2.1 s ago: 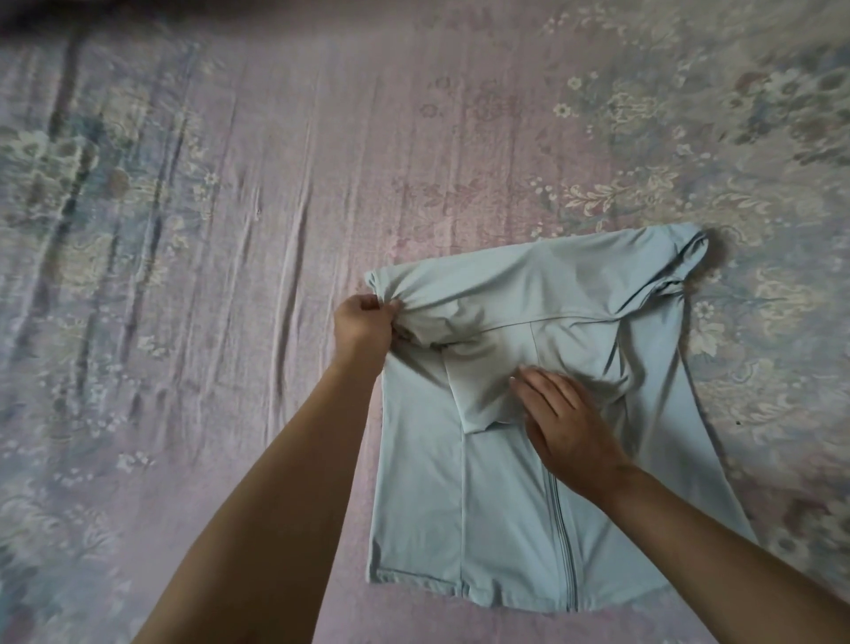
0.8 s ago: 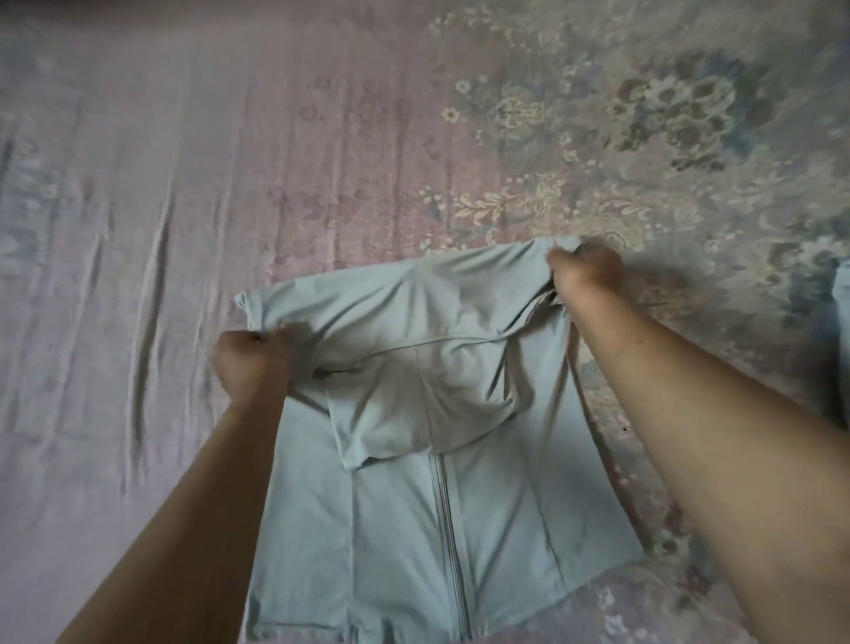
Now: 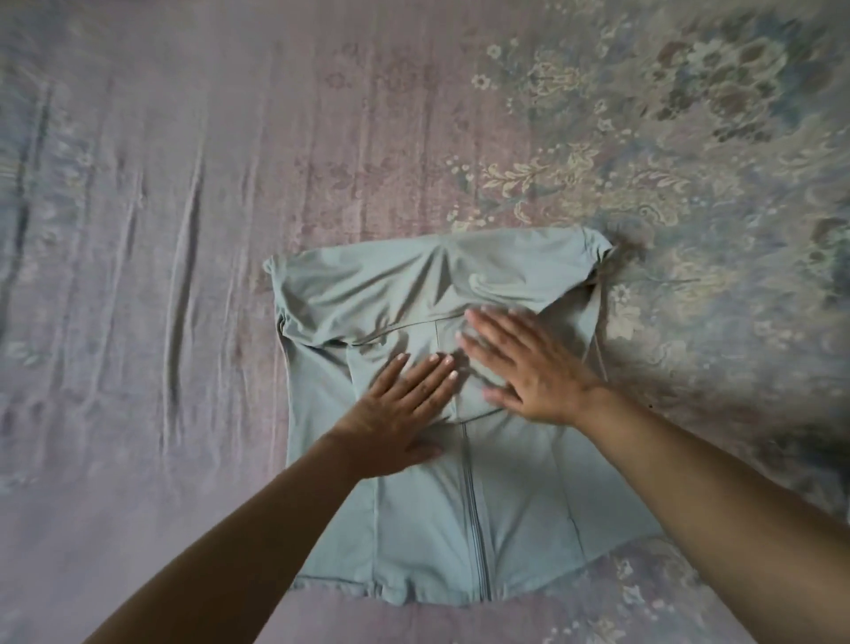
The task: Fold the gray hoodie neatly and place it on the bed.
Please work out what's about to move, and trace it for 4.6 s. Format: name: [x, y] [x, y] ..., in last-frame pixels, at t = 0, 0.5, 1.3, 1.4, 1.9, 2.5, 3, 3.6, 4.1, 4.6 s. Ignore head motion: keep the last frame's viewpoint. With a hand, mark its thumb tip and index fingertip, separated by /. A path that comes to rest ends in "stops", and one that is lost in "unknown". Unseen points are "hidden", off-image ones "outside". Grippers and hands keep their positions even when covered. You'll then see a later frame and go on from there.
gray zip hoodie: [454, 412] [454, 412] [474, 406] [480, 408] [510, 407] [531, 404] [542, 403] [537, 407] [505, 320] [507, 358]
left hand: [439, 433]/[448, 371] [392, 432]/[427, 390] [315, 283]/[332, 280] [312, 276]/[325, 288] [549, 242]/[571, 240] [601, 247]/[602, 211] [573, 218]/[576, 214] [478, 268]/[460, 274] [438, 175]/[457, 154] [436, 323]/[445, 315]
right hand: [480, 381]/[463, 327] [492, 419]/[479, 366] [310, 509]/[338, 482] [328, 517]/[335, 500] [627, 496]/[626, 469] [638, 470]/[641, 458] [576, 232]/[590, 238] [565, 259]/[572, 254] [592, 198]/[590, 175] [581, 326]/[569, 322]

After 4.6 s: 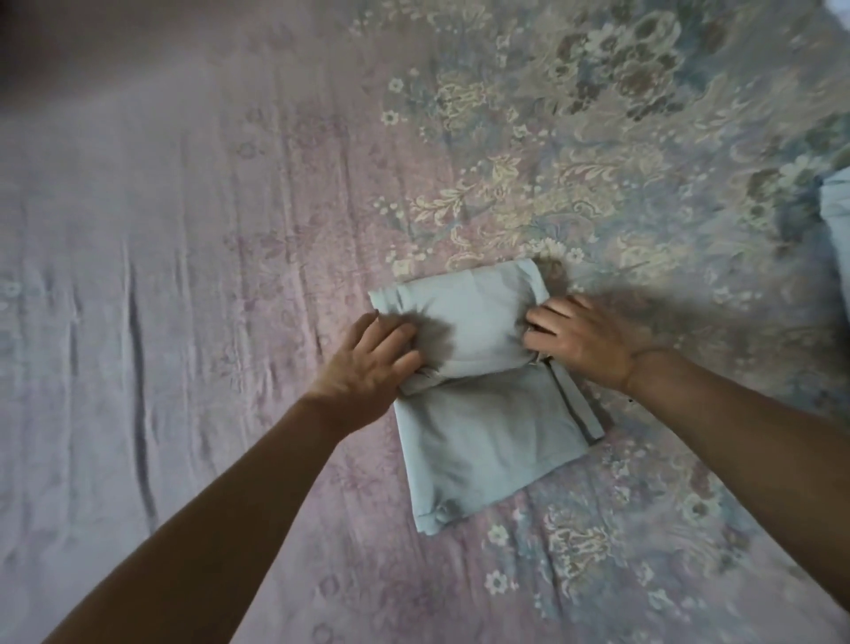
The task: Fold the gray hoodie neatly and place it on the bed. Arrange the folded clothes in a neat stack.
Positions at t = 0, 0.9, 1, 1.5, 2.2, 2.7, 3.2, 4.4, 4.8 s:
gray zip hoodie: [478, 385] [463, 344] [463, 339] [462, 347] [472, 400] outside outside outside outside
large cream folded cloth: [838, 226] [838, 226] [838, 226] [838, 226] [838, 226] [838, 226] [838, 226] outside outside
left hand: [398, 369]/[406, 357] [389, 321]/[396, 269] [398, 348]/[408, 320] [453, 358]/[435, 320] [452, 400]/[430, 396] outside outside outside outside
right hand: [544, 335]/[530, 336] [518, 285]/[490, 253] [542, 330]/[511, 311] [457, 374]/[471, 314] [490, 385]/[510, 379] outside outside outside outside

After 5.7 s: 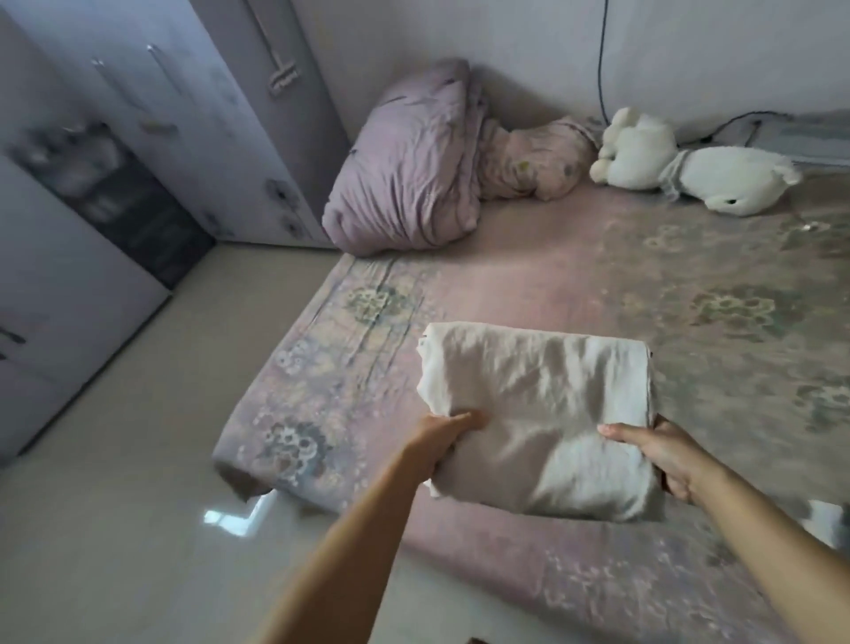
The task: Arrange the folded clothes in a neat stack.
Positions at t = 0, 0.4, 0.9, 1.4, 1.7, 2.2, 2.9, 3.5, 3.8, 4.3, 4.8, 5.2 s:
gray zip hoodie: outside outside outside outside outside outside outside outside outside [789, 557] [762, 538] [762, 538]
large cream folded cloth: [538, 418] [370, 415] [313, 395] [318, 419] [311, 412] [311, 412] hidden hidden hidden hidden hidden hidden
white folded garment: outside outside outside outside outside outside outside outside outside [759, 516] [753, 511] [753, 511]
left hand: [496, 421]/[474, 422] [327, 413]/[322, 422] [282, 392]/[280, 393] [288, 414]/[274, 410] [318, 432]/[332, 421] [525, 476]/[529, 460] outside/[823, 531] outside/[848, 573] outside [773, 547]/[718, 516] outside outside
right hand: [590, 428]/[603, 421] [406, 417]/[417, 412] [332, 408]/[342, 408] [341, 431]/[368, 433] [354, 436]/[371, 416] [590, 513]/[604, 487] outside outside outside [825, 562]/[835, 565] outside outside

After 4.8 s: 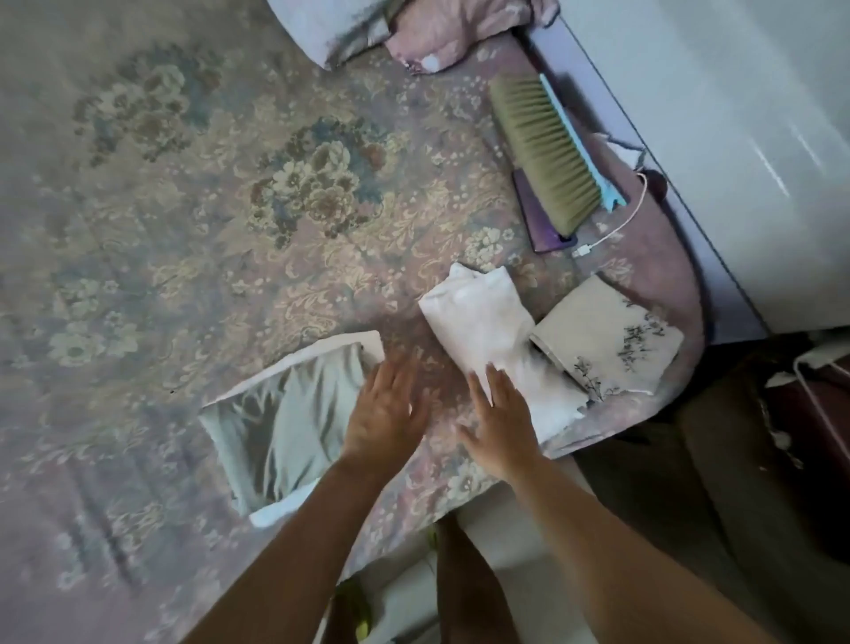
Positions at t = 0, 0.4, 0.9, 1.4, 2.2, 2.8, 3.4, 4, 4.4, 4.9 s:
pinkish-white folded shirt: [498, 345] [489, 341] [398, 337] [333, 401] [259, 432] [259, 432] [259, 432] [263, 416] [262, 420] [244, 425]
floral-print satin garment: [608, 339] [608, 339] [608, 339] [608, 339] [608, 339] [613, 328] [322, 396] [326, 426] [318, 426] [300, 424]
left hand: [425, 384]/[414, 357] [476, 330]/[447, 333] [379, 348]/[388, 331] [253, 480]/[182, 485] [541, 402]/[532, 367] [584, 337]/[573, 332] [294, 437]/[259, 388] [287, 442]/[193, 449] [287, 445]/[279, 421] [266, 445]/[273, 417]
right hand: [452, 414]/[474, 364] [479, 434]/[502, 371] [461, 395]/[436, 363] [417, 441]/[346, 421] [566, 385]/[588, 325] [610, 386]/[595, 326] [357, 405]/[306, 397] [330, 420]/[387, 371] [334, 431]/[344, 403] [318, 420]/[329, 395]

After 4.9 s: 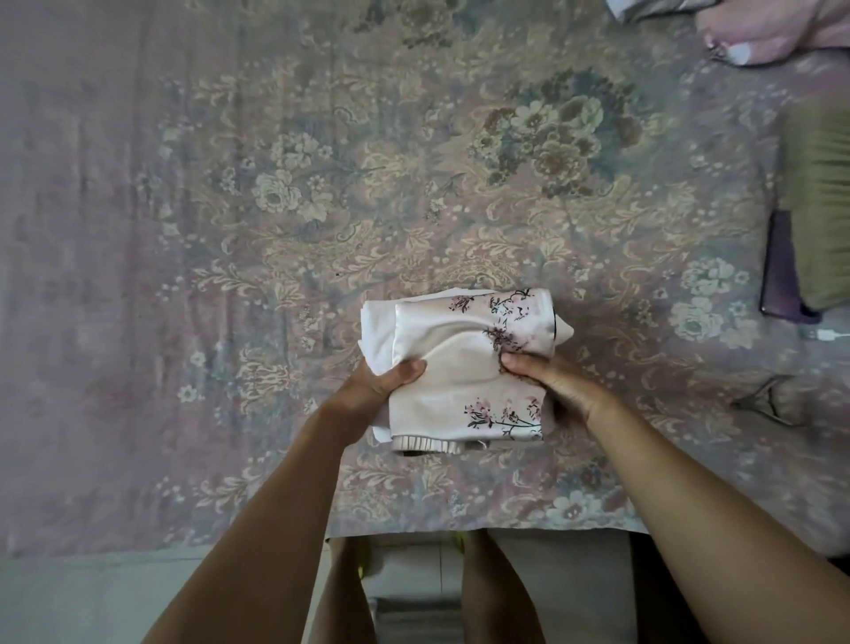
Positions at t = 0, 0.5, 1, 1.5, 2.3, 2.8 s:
pinkish-white folded shirt: [380, 339] [99, 363] hidden outside outside outside
floral-print satin garment: [471, 368] [172, 415] hidden outside outside outside
left hand: [431, 371]/[424, 346] [79, 468]/[179, 390] unknown
right hand: [504, 375]/[489, 352] [218, 425]/[283, 340] unknown

